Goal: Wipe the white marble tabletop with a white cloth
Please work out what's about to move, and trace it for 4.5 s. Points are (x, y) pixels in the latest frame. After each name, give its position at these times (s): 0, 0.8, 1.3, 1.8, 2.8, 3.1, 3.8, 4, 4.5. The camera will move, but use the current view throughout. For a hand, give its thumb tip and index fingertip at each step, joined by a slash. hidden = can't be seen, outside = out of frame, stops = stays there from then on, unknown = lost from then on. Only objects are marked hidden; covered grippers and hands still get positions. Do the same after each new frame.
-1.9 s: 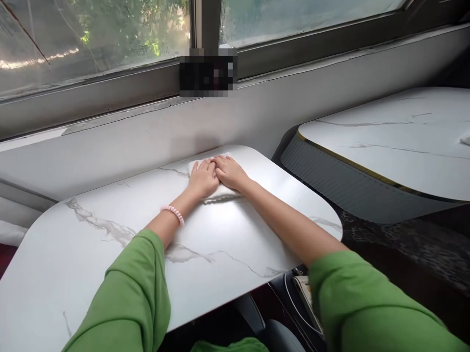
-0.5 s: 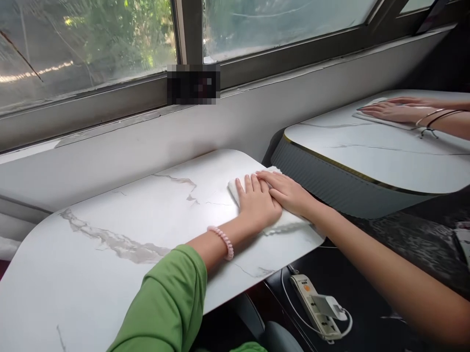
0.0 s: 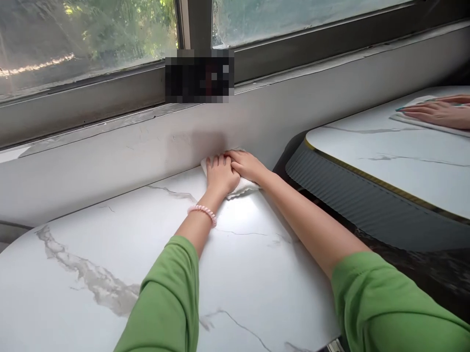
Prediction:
white folded cloth: (230, 175) (326, 281) (275, 251) (204, 188) (257, 316) (219, 279) (179, 197) (180, 200) (187, 327)
left hand: (233, 166)/(230, 158) (344, 283)/(316, 236) (285, 248)/(273, 215) (205, 182)/(204, 170) (269, 322)/(253, 269) (220, 271)/(218, 240) (173, 187)/(178, 180) (175, 195)/(177, 183) (189, 318)/(186, 274)
right hand: (232, 163)/(221, 157) (330, 263)/(301, 229) (277, 233)/(257, 211) (205, 177)/(198, 170) (262, 298)/(238, 260) (222, 256)/(208, 233) (180, 184)/(176, 174) (180, 191)/(176, 179) (191, 305)/(179, 264)

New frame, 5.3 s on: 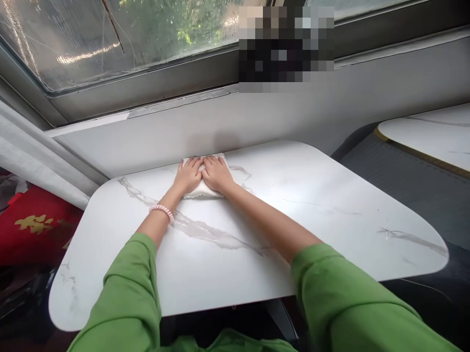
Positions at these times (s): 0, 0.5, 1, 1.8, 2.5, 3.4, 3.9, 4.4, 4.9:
white folded cloth: (203, 177) (202, 179) (218, 269) (183, 184) (179, 219) (143, 204) (140, 192) (96, 271) (90, 264)
left hand: (199, 171)/(204, 162) (198, 172)/(201, 163) (214, 259)/(212, 231) (178, 178)/(181, 169) (176, 210)/(177, 196) (138, 195)/(143, 185) (135, 185)/(139, 176) (92, 259)/(102, 238) (85, 253)/(95, 233)
right hand: (205, 170)/(203, 161) (204, 170)/(200, 161) (217, 255)/(204, 226) (182, 176)/(181, 167) (180, 207)/(176, 193) (140, 202)/(140, 185) (136, 188)/(137, 175) (88, 273)/(92, 241) (84, 265)/(86, 236)

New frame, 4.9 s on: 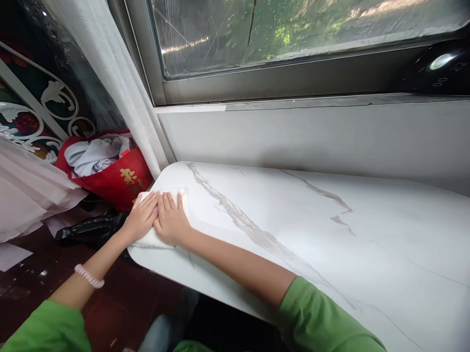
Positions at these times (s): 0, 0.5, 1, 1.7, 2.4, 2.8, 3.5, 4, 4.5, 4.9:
white folded cloth: (158, 218) (184, 173) (168, 197) (163, 234) (199, 175) (195, 199) (216, 229) (222, 174) (225, 196) (250, 264)
left hand: (156, 208)/(164, 195) (184, 166)/(189, 160) (167, 188)/(174, 179) (162, 226)/(169, 210) (200, 167)/(204, 163) (194, 189)/(198, 180) (213, 217)/(218, 204) (221, 165)/(227, 160) (226, 186)/(230, 178) (250, 255)/(251, 232)
right hand: (155, 217)/(159, 195) (183, 170)/(187, 158) (165, 193)/(171, 177) (160, 236)/(165, 210) (200, 171)/(203, 159) (195, 195)/(196, 178) (217, 220)/(216, 200) (225, 167)/(226, 158) (228, 189)/(231, 175) (252, 260)/(247, 229)

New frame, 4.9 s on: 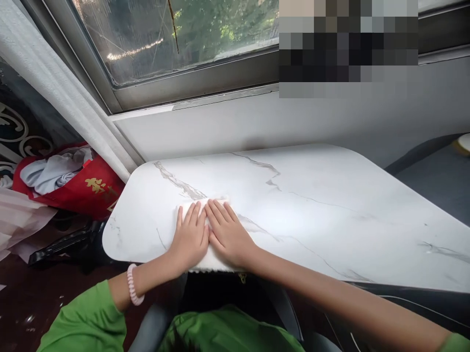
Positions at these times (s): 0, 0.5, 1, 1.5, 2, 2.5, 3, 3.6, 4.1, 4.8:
white folded cloth: (208, 234) (216, 211) (217, 166) (229, 187) (263, 236) (265, 215) (253, 164) (274, 191) (337, 243) (293, 170)
left hand: (206, 226)/(207, 209) (214, 200)/(216, 188) (216, 157)/(218, 152) (227, 177)/(227, 168) (270, 229)/(261, 207) (269, 203)/(266, 188) (255, 155)/(255, 148) (276, 181)/(270, 168) (348, 239)/(332, 210) (296, 160)/(293, 151)
right hand: (209, 230)/(204, 208) (217, 201)/(215, 185) (219, 159)/(218, 150) (230, 180)/(227, 167) (268, 232)/(260, 204) (270, 203)/(262, 184) (258, 156)/(254, 146) (278, 182)/(269, 167) (346, 236)/(334, 205) (299, 161)/(288, 150)

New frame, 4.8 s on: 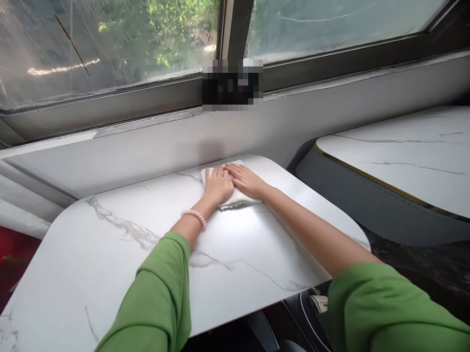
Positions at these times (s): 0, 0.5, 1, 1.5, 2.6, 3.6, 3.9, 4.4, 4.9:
white folded cloth: (229, 187) (227, 172) (283, 222) (315, 232) (273, 182) (279, 212) (236, 175) (230, 171) (259, 227)
left hand: (228, 178)/(225, 169) (227, 165)/(226, 158) (290, 212)/(276, 192) (328, 224)/(310, 199) (277, 176)/(271, 164) (281, 205)/(274, 187) (238, 169)/(235, 160) (232, 164)/(230, 155) (266, 221)/(257, 199)
right hand: (231, 178)/(221, 168) (230, 166)/(224, 156) (287, 213)/(272, 190) (321, 217)/(299, 193) (278, 175)/(266, 163) (282, 203)/(268, 186) (240, 167)/(231, 161) (235, 165)/(228, 154) (267, 218)/(252, 194)

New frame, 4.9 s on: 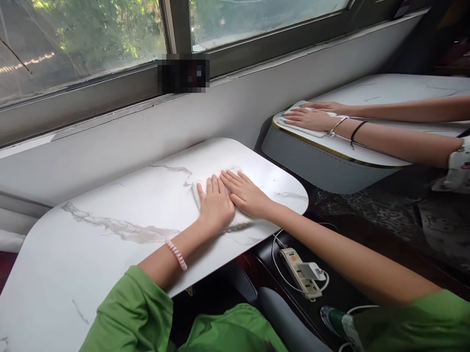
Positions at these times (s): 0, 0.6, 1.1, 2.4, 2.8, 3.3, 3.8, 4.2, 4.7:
white folded cloth: (224, 201) (226, 227) (191, 193) (183, 251) (174, 244) (146, 193) (144, 191) (150, 252) (135, 276)
right hand: (229, 192)/(216, 175) (228, 220)/(214, 196) (187, 185)/(183, 171) (184, 247)/(176, 221) (174, 237)/(168, 215) (143, 187)/(142, 176) (142, 186)/(140, 175) (146, 246)/(145, 222) (133, 267)/(127, 242)

